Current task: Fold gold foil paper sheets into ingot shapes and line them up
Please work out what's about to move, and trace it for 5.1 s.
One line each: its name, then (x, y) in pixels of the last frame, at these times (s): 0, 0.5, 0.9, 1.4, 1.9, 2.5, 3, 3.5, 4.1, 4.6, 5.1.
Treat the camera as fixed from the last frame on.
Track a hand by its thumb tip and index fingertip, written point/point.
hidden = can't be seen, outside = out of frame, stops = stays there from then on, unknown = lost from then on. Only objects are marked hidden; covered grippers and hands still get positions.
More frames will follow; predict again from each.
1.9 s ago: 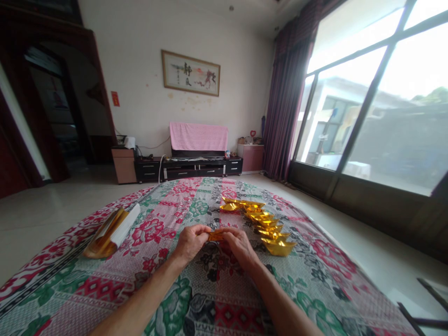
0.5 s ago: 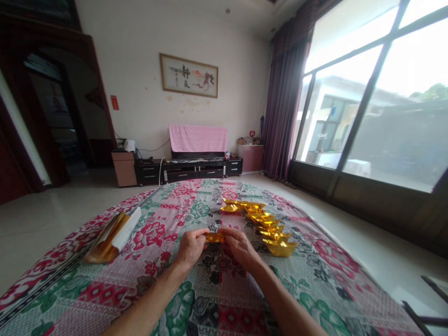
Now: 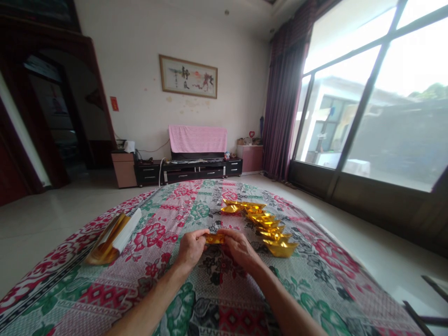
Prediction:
right hand: (224, 237)/(216, 234) (225, 236)/(217, 232) (224, 236)/(216, 232) (223, 236)/(216, 230) (223, 235)/(217, 230) (225, 233)/(219, 230) (224, 234)/(218, 231) (221, 235)/(220, 223) (222, 232)/(220, 233) (224, 227)/(219, 229) (224, 228)/(219, 228)

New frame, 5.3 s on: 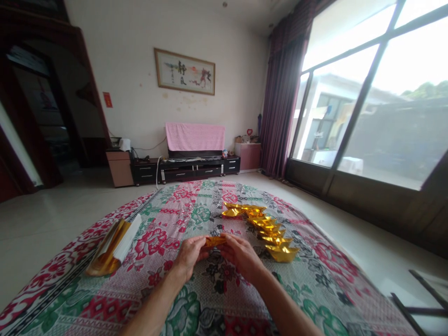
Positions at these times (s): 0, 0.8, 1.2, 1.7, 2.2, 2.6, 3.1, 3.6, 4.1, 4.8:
right hand: (226, 236)/(219, 235) (225, 239)/(220, 240) (224, 240)/(219, 241) (224, 239)/(219, 242) (223, 239)/(218, 243) (223, 240)/(219, 244) (225, 238)/(221, 243) (223, 239)/(220, 245) (223, 240)/(219, 246) (227, 235)/(223, 239)

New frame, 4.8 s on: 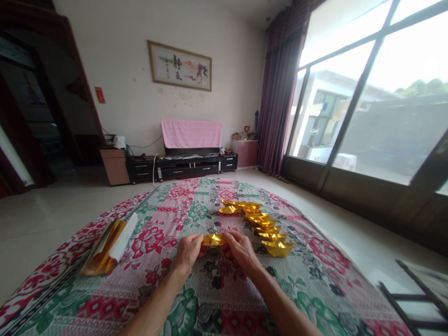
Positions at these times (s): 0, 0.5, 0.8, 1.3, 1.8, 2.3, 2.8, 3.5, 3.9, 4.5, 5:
gold foil paper ingot: (212, 240) (213, 240) (213, 241) (212, 241) (213, 238) (213, 240) (213, 240) (214, 241) (214, 240) (226, 219) (234, 211)
left hand: (204, 234)/(208, 237) (203, 233)/(205, 232) (204, 231)/(205, 234) (204, 232)/(208, 237) (201, 230)/(204, 236) (201, 234)/(203, 232) (202, 240)/(205, 236) (204, 239)/(207, 235) (206, 241)/(208, 234) (215, 222)/(217, 221) (227, 217)/(229, 216)
right hand: (224, 232)/(220, 236) (226, 232)/(222, 237) (227, 233)/(223, 236) (225, 233)/(221, 235) (228, 233)/(225, 234) (228, 234)/(224, 234) (229, 233)/(225, 233) (226, 236)/(221, 235) (227, 234)/(222, 239) (241, 228)/(234, 231) (242, 229)/(234, 231)

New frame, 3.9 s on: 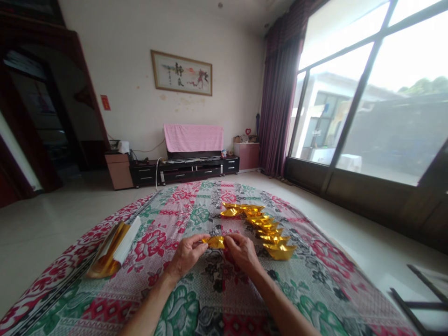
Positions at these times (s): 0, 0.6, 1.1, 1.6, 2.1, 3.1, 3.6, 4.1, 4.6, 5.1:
gold foil paper ingot: (216, 243) (227, 222) (236, 214) (235, 216) stops
gold foil sheet with white back: hidden hidden hidden hidden hidden hidden (125, 232) (127, 231) (145, 212) (193, 238)
left hand: (207, 244)/(210, 237) (216, 225)/(218, 224) (228, 219)/(230, 218) (228, 220)/(230, 219) (221, 219)/(223, 217) (134, 227)/(137, 221) (122, 239)/(125, 233) (124, 235)/(122, 227) (149, 222)/(150, 221) (188, 252)/(196, 251)
right hand: (228, 237)/(223, 242) (243, 231)/(236, 234) (243, 232)/(235, 234) (242, 232)/(234, 233) (242, 232)/(234, 233) (214, 244)/(208, 241) (208, 250)/(201, 251) (208, 250)/(200, 252) (210, 247)/(203, 244) (222, 242)/(214, 235)

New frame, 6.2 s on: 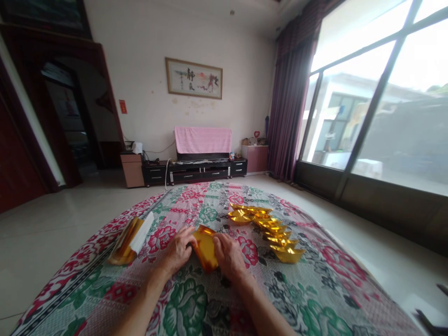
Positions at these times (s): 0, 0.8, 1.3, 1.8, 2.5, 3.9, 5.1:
gold foil sheet with white back: (206, 247) (208, 242) (207, 240) (210, 237) (209, 242) (209, 253) (206, 252)
left hand: (187, 247)/(196, 247) (199, 233)/(195, 217) (201, 233)/(202, 234) (200, 237)/(205, 232) (198, 245)/(205, 245) (197, 243)/(194, 255) (194, 242)/(195, 228)
right hand: (218, 240)/(212, 243) (225, 244)/(220, 229) (226, 240)/(219, 235) (226, 243)/(219, 231) (226, 255)/(218, 238) (221, 251)/(218, 243) (219, 248)/(216, 249)

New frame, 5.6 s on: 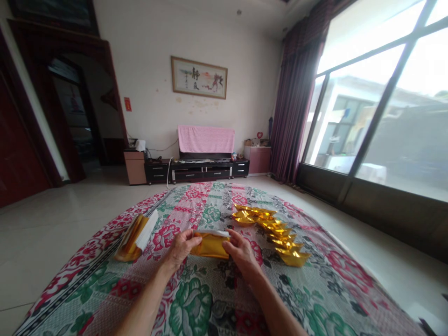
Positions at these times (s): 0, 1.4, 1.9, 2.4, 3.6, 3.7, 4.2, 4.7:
right hand: (223, 242)/(222, 232) (229, 235)/(224, 238) (228, 235)/(224, 237) (231, 235)/(227, 239) (233, 234)/(227, 238) (233, 234)/(227, 237) (233, 234)/(229, 235) (236, 240)/(232, 239)

